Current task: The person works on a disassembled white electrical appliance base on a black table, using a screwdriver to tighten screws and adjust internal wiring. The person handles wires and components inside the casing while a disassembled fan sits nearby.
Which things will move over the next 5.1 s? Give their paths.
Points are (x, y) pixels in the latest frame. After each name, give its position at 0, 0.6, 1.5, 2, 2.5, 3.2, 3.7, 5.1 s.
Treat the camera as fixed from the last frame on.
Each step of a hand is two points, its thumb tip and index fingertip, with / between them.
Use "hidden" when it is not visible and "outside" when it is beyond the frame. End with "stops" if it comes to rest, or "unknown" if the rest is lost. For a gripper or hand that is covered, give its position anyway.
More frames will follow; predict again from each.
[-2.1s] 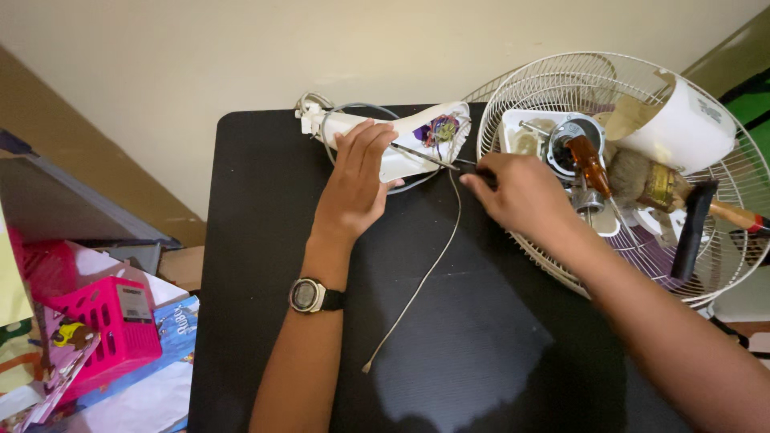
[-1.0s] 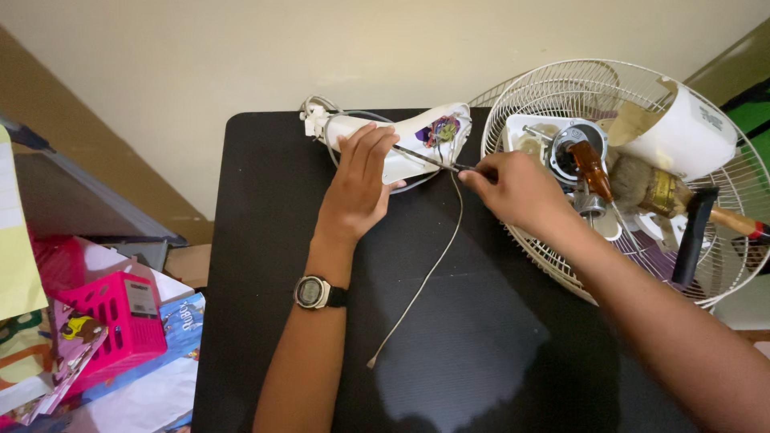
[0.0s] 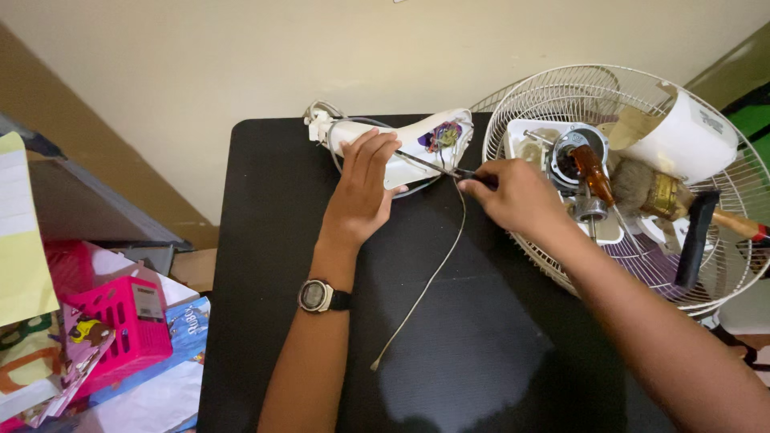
left hand: (404, 191)/(399, 142) (406, 182)/(390, 134) (402, 189)/(397, 141) (402, 184)/(391, 136) (400, 185)/(389, 135) (400, 185)/(392, 137) (398, 180)/(385, 133) (398, 178)/(380, 131)
right hand: (463, 190)/(478, 189) (470, 205)/(485, 186) (466, 180)/(476, 170) (465, 191)/(483, 180) (486, 189)/(460, 163) (471, 174)/(472, 174) (461, 183)/(482, 170) (457, 186)/(470, 173)

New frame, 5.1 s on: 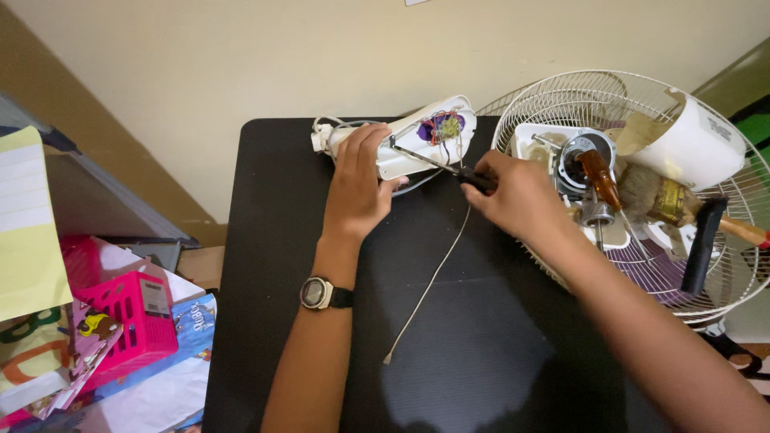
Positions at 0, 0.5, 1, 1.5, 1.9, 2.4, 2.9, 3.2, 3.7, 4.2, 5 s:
screwdriver with black and red handle: (452, 171) (455, 167) (455, 167) (456, 168) (454, 167) (455, 169) (453, 170) (455, 173) (460, 189) (411, 225) (383, 239)
left hand: (404, 178)/(386, 130) (404, 178)/(387, 130) (403, 178)/(387, 130) (404, 180)/(388, 131) (402, 178)/(388, 132) (406, 181)/(389, 131) (403, 182)/(385, 129) (404, 185)/(388, 131) (400, 181)/(382, 125) (357, 235)/(343, 199) (367, 230)/(349, 198)
right hand: (464, 186)/(476, 173) (467, 182)/(487, 175) (465, 182)/(485, 176) (464, 179)/(485, 176) (463, 178)/(488, 178) (461, 180)/(486, 174) (460, 178)/(483, 182) (462, 184)/(485, 183) (481, 210)/(489, 205) (436, 247)/(440, 232) (424, 213)/(431, 188)

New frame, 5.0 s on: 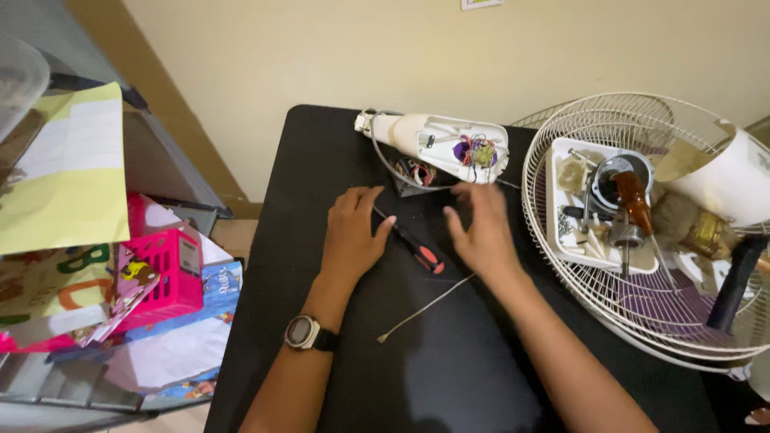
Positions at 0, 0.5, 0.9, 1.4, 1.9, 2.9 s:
white plastic fan base housing with wiring and pull cord: (438, 143) (438, 143) (435, 148) (445, 168) (445, 165) (455, 143)
metal fan motor stator with coils: (414, 176) (418, 175) (412, 180) (388, 187) (384, 185) (353, 174)
left hand: (391, 221)/(379, 188) (419, 203)/(403, 151) (413, 208)/(402, 160) (389, 215)/(380, 166) (393, 215)/(367, 149) (375, 193)/(323, 147)
right hand: (448, 212)/(459, 189) (455, 194)/(468, 115) (452, 192)/(464, 119) (456, 206)/(470, 142) (432, 205)/(471, 139) (464, 175)/(493, 120)

